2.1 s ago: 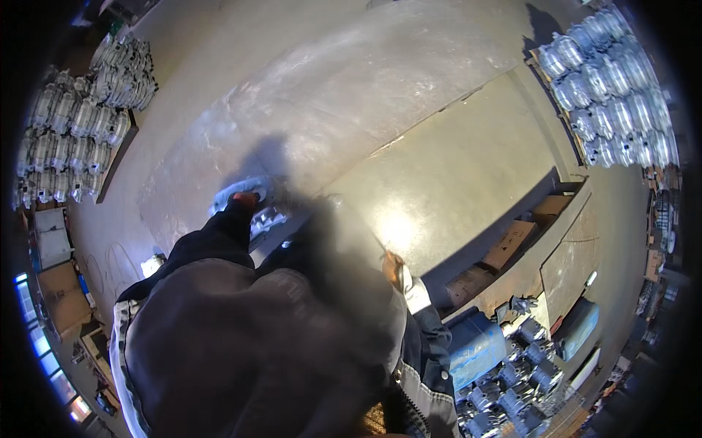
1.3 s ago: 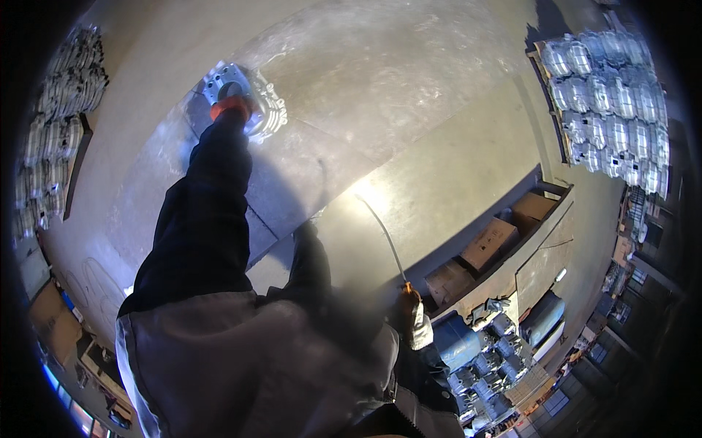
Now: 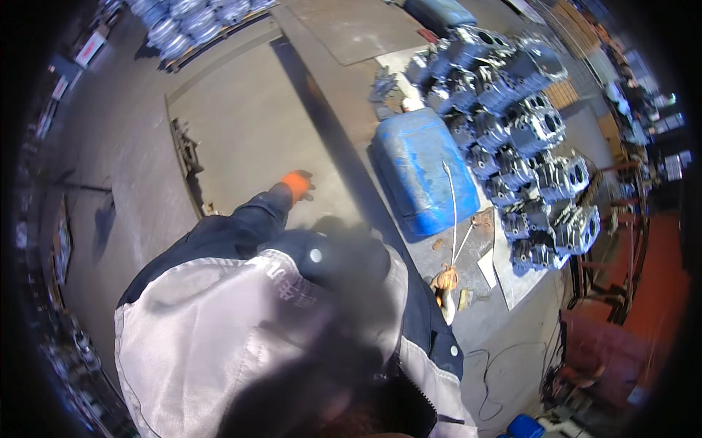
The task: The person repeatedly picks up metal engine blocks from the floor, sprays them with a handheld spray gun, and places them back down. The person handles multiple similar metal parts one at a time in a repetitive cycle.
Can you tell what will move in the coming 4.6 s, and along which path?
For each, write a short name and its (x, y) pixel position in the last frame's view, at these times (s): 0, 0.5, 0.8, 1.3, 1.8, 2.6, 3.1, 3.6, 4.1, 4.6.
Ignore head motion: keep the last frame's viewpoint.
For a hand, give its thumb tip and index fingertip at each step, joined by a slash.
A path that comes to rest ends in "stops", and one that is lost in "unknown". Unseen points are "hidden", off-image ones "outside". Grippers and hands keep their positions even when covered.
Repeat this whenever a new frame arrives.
orange spray gun with long nozzle: (448, 279) (505, 237) (508, 173) (454, 149) (471, 165) (498, 262) (480, 277) (467, 301) (487, 259) (481, 268)
silver cast metal engine housing: (534, 66) (534, 66) (534, 66) (534, 66) (534, 66) (534, 66) (534, 66) (534, 67) (517, 68) (467, 127)
left hand: (307, 182)/(311, 176) (375, 154)/(375, 149) (309, 176)/(310, 173) (357, 302)/(361, 304) (317, 267)/(317, 262) (406, 150)/(409, 150) (484, 90)/(487, 80) (513, 63)/(515, 59) (503, 38)/(499, 41) (466, 100)/(464, 100)
right hand: (448, 285)/(442, 274) (477, 232)/(467, 229) (486, 190)/(475, 190) (457, 169)/(447, 173) (461, 184)/(450, 188) (498, 244)/(483, 235) (486, 288)/(480, 271) (467, 310)/(466, 290) (492, 272)/(481, 253) (480, 279)/(472, 262)

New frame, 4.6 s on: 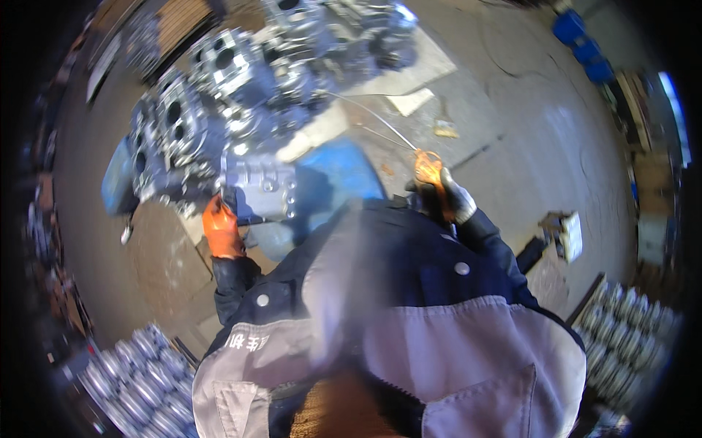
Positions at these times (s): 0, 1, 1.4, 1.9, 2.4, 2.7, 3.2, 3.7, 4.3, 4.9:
orange spray gun with long nozzle: (428, 168) (466, 146) (450, 177) (452, 160) (430, 157) (431, 158) (433, 160) (426, 173) (447, 163) (454, 157)
silver cast metal engine housing: (258, 188) (300, 173) (290, 179) (314, 175) (316, 175) (317, 173) (318, 172) (317, 171) (312, 174) (308, 186)
left hand: (226, 198)/(225, 194) (303, 192)/(304, 181) (295, 191)/(284, 181) (336, 206)/(316, 196) (340, 199)/(318, 195) (341, 199)/(316, 189) (343, 198)/(318, 190) (342, 198)/(319, 191) (313, 205)/(300, 205) (336, 215)/(316, 211)
right hand: (442, 173)/(420, 178) (482, 148)/(457, 164) (461, 178)/(450, 188) (461, 154)/(445, 161) (437, 149)/(425, 160) (437, 150)/(424, 158) (438, 153)/(426, 163) (432, 169)/(425, 177) (454, 160)/(441, 165) (462, 151)/(447, 154)

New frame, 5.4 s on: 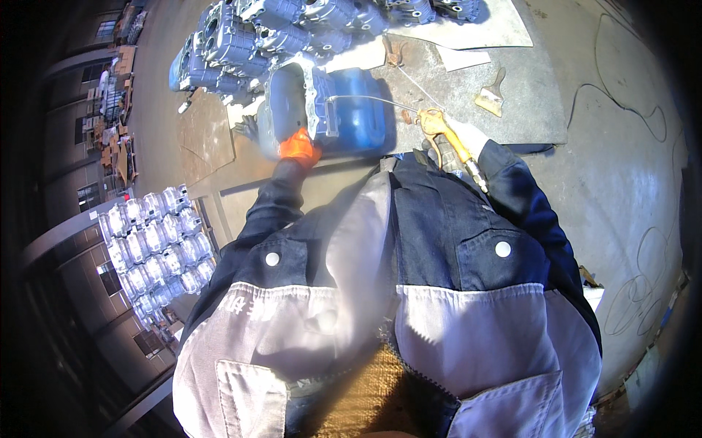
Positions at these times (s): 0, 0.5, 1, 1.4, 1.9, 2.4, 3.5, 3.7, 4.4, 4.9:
orange spray gun with long nozzle: (432, 123) (432, 124) (431, 124) (436, 123) (431, 126) (441, 130) (435, 135) (443, 137) (444, 144) (436, 143)
right hand: (442, 115)/(433, 125) (444, 122)/(438, 128) (443, 116)/(433, 126) (447, 116)/(434, 126) (441, 119)/(430, 126) (451, 122)/(437, 128) (448, 130)/(432, 136) (455, 130)/(440, 135) (456, 136)/(439, 143) (449, 137)/(436, 146)

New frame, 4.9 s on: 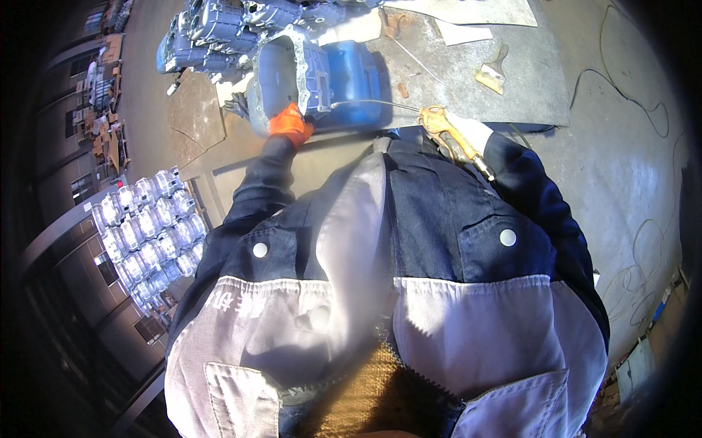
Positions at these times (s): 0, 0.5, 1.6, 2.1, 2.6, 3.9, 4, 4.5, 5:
orange spray gun with long nozzle: (434, 119) (451, 114) (407, 88) (423, 71) (419, 104) (399, 61) (414, 70) (440, 56) (439, 103)
silver cast metal engine housing: (291, 79) (289, 78) (275, 88) (287, 87) (284, 85) (285, 89) (287, 91) (306, 89) (282, 70)
left hand: (309, 120)/(297, 112) (315, 109)/(302, 101) (286, 100)/(272, 92) (281, 107)/(280, 98) (285, 103)/(284, 93) (273, 107)/(272, 98) (256, 109)/(255, 101) (279, 105)/(281, 101) (278, 58)/(266, 62)
right hand: (448, 113)/(434, 122) (466, 106)/(443, 107) (412, 82)/(414, 97) (432, 65)/(420, 75) (436, 92)/(420, 105) (402, 58)/(417, 74) (415, 65)/(427, 83) (444, 49)/(425, 58) (456, 92)/(434, 97)

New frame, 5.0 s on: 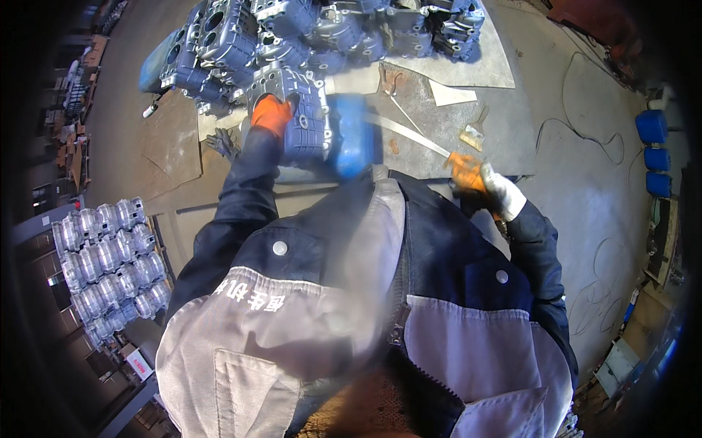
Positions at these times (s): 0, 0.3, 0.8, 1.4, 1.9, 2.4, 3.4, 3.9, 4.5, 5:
orange spray gun with long nozzle: (465, 170) (435, 162) (425, 166) (448, 154) (429, 109) (479, 138) (448, 158) (448, 155) (452, 165) (449, 164)
silver cast metal engine housing: (292, 113) (298, 120) (299, 122) (275, 124) (296, 135) (294, 132) stops
left hand: (291, 100)/(275, 102) (313, 113)/(294, 113) (314, 110)/(293, 116) (293, 136)/(287, 125) (337, 144)/(336, 141) (328, 161)/(325, 154) (315, 150)/(312, 144) stops
right hand: (485, 163)/(457, 163) (433, 184)/(429, 158) (432, 177)/(436, 175) (460, 161)/(443, 160) (444, 104)/(433, 133) (490, 133)/(472, 142) (461, 152)/(442, 155) (464, 148)/(443, 149) (467, 156)/(447, 158) (463, 155)/(443, 163)

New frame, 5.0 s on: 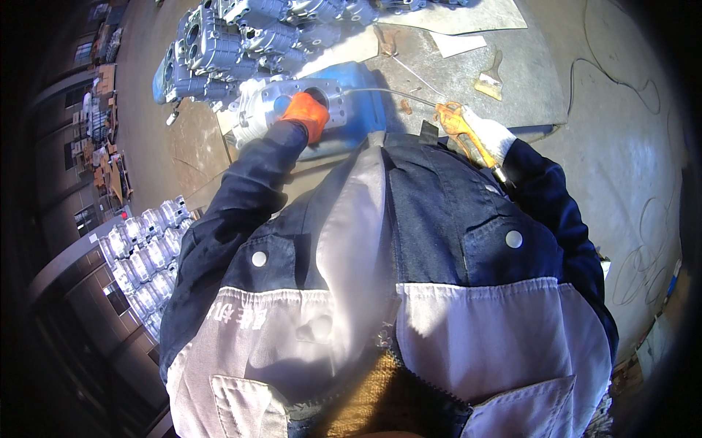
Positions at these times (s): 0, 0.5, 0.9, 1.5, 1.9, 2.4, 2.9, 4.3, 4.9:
orange spray gun with long nozzle: (451, 118) (456, 124) (454, 124) (453, 123) (449, 119) (456, 134) (474, 120) (450, 86) (419, 101)
silver cast metal engine housing: (288, 109) (288, 109) (288, 110) (288, 110) (288, 110) (288, 110) (265, 124) (271, 134) (283, 132)
left hand: (312, 126)/(310, 121) (314, 125)/(311, 120) (312, 125)/(310, 120) (313, 124)/(310, 120) (312, 125)/(310, 121) (311, 125)/(309, 120) (275, 136)/(274, 134) (290, 143)/(282, 137) (295, 133)/(294, 131)
right hand: (464, 106)/(445, 117) (467, 110)/(451, 124) (465, 113)/(449, 125) (464, 113)/(449, 125) (460, 115)/(451, 129) (470, 138)/(461, 140) (480, 112)/(463, 114) (453, 90)/(459, 74) (425, 95)/(442, 114)

